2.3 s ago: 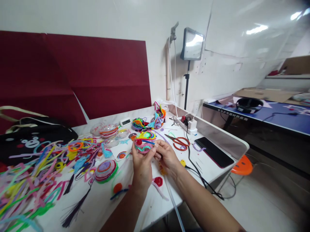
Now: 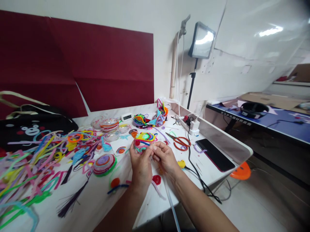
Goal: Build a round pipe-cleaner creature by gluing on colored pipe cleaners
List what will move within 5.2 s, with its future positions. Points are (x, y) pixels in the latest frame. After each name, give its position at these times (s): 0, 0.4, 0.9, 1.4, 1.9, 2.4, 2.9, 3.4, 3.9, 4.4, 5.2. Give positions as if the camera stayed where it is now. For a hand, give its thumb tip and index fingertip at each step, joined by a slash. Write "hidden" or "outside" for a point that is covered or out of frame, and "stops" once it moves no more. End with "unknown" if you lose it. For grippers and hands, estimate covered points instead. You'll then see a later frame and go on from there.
round multicolored pipe-cleaner creature: (145, 142) (144, 142) (144, 142) (145, 141) (146, 143) (142, 142) (141, 142) (144, 142) (147, 143) (152, 139) (164, 157)
orange-handled scissors: (179, 142) (179, 142) (179, 142) (179, 142) (177, 141) (176, 142) (178, 137) (170, 147) (162, 146) (168, 135) (179, 142)
short blue pipe cleaner: (146, 144) (145, 144) (144, 144) (156, 152) (158, 153) (156, 155) (154, 155) (159, 155) (159, 159) (166, 151) hidden
left hand: (153, 144)/(138, 136) (153, 144)/(137, 137) (152, 145)/(140, 138) (151, 144)/(140, 140) (151, 144)/(142, 143) (151, 143)/(136, 137) (151, 145)/(134, 136) (152, 144)/(139, 138) (155, 145)/(141, 138) (151, 145)/(145, 139) (169, 139)/(169, 140)
right hand: (153, 146)/(153, 149) (152, 147)/(152, 149) (152, 147)/(151, 148) (167, 142)/(165, 145) (183, 144)/(180, 141) (182, 142)/(179, 139) (182, 140)/(178, 133) (163, 149)/(168, 142) (154, 149)/(161, 141) (161, 141)/(165, 133) (179, 156)/(173, 140)

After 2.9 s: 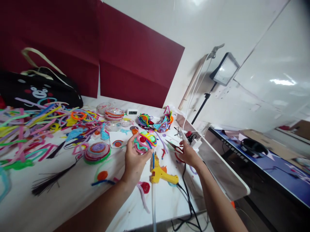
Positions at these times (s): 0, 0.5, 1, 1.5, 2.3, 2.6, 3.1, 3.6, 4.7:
round multicolored pipe-cleaner creature: (144, 142) (148, 144) (151, 145) (157, 143) (164, 166) (163, 164) (155, 165) (147, 157) (157, 158)
orange-handled scissors: (178, 150) (174, 157) (168, 155) (177, 145) (185, 156) (182, 156) (172, 155) (192, 161) (174, 179)
short blue pipe cleaner: (154, 160) (156, 162) (155, 166) (163, 159) hidden hidden hidden (160, 153) (169, 150)
left hand: (154, 148)/(139, 134) (156, 148)/(142, 137) (159, 150)/(146, 138) (155, 149)/(149, 141) (177, 150)/(174, 150) (175, 164)/(173, 150) (165, 167)/(171, 158) (157, 158)/(156, 153) (165, 159)/(158, 153)
right hand: (181, 154)/(179, 146) (165, 157)/(171, 151) (158, 154)/(164, 148) (167, 149)/(170, 142) (181, 170)/(177, 151) (178, 168)/(176, 150) (169, 169)/(169, 151) (180, 163)/(180, 155) (164, 184)/(168, 177)

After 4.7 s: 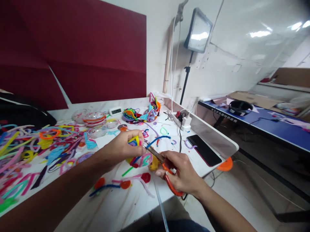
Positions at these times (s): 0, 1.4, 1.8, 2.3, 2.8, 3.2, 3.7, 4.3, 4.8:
round multicolored pipe-cleaner creature: (139, 153) (142, 153) (142, 153) (137, 152) (128, 155) stops
orange-handled scissors: (164, 165) (168, 161) (164, 161) (172, 145) (165, 145) (163, 144) stops
yellow hot glue gun: (155, 163) (155, 163) (155, 163) (155, 163) (155, 163) (147, 159) (149, 146) (145, 156) (148, 157)
left hand: (148, 150)/(141, 147) (150, 150)/(144, 146) (150, 150)/(143, 147) (143, 149)/(137, 148) (134, 151)/(128, 150) (133, 151)/(126, 150) (131, 152)/(125, 150) (133, 155)/(127, 152) (133, 155)/(127, 152)
right hand: (156, 173)/(160, 164) (161, 161)/(164, 163) (161, 162)/(163, 165) (168, 144)/(171, 145) (168, 151)/(164, 148) (161, 165)/(158, 158) (168, 159)/(165, 148) (173, 173)/(164, 168) (173, 177)/(163, 168)

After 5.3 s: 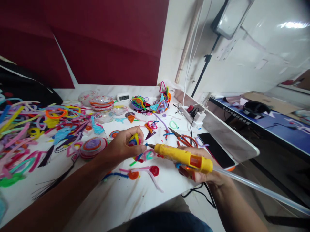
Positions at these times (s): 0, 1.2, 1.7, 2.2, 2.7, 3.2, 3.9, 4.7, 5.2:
round multicolored pipe-cleaner creature: (140, 148) (140, 148) (137, 146) (136, 145) (138, 148) (140, 151) (143, 153) (143, 153) (146, 150)
yellow hot glue gun: (184, 158) (187, 162) (186, 158) (168, 153) (167, 152) (174, 154) stops
left hand: (146, 147)/(140, 144) (148, 150)/(140, 146) (145, 146)/(137, 143) (146, 146)/(137, 143) (145, 150)/(140, 147) (146, 153)/(144, 152) (147, 157)/(145, 151) (147, 156)/(145, 153) (146, 136)/(149, 135)
right hand: (196, 180)/(178, 164) (198, 187)/(179, 166) (195, 180)/(183, 163) (176, 160)/(169, 152) (168, 156)/(163, 148) (152, 153)/(153, 156) (152, 153)/(155, 156) (153, 154)/(153, 156) (156, 146)/(157, 146)

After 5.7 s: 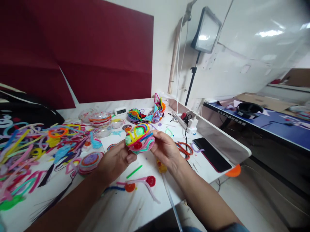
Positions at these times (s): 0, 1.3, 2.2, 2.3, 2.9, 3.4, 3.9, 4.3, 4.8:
round multicolored pipe-cleaner creature: (140, 139) (134, 144) (131, 140) (132, 140) (136, 144) (135, 145) (136, 145) stops
short blue pipe cleaner: (163, 143) (163, 143) (163, 143) (163, 143) (163, 143) (164, 142) (163, 126) (162, 137) (139, 159)
left hand: (130, 140)/(131, 143) (127, 146)/(124, 153) (121, 145)/(117, 150) (122, 145)/(118, 150) (126, 145)/(120, 151) (125, 148)/(121, 150) (127, 149)/(123, 152) (129, 149)/(124, 152) (131, 149)/(126, 153)
right hand: (153, 134)/(155, 135) (148, 139)/(147, 141) (172, 136)/(174, 137) (174, 142)/(175, 144) (185, 140)/(182, 140) (169, 142)/(167, 143) (167, 130)/(169, 130) (164, 140)/(165, 143) (149, 163)/(146, 164)

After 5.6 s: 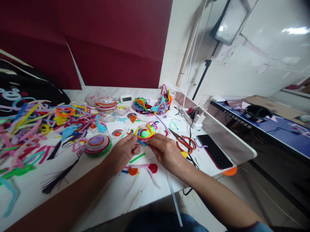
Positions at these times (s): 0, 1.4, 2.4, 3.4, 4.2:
short blue pipe cleaner: (142, 143) (142, 141) (144, 139) (139, 137) (139, 136)
left hand: (140, 138)/(138, 140) (140, 140)/(136, 142) (137, 136)/(131, 140) (138, 139)/(140, 136) (138, 139)/(139, 137)
right hand: (150, 145)/(143, 146) (150, 144)/(149, 142) (141, 143)/(155, 124) (143, 138)/(155, 125) (144, 137)/(156, 124)

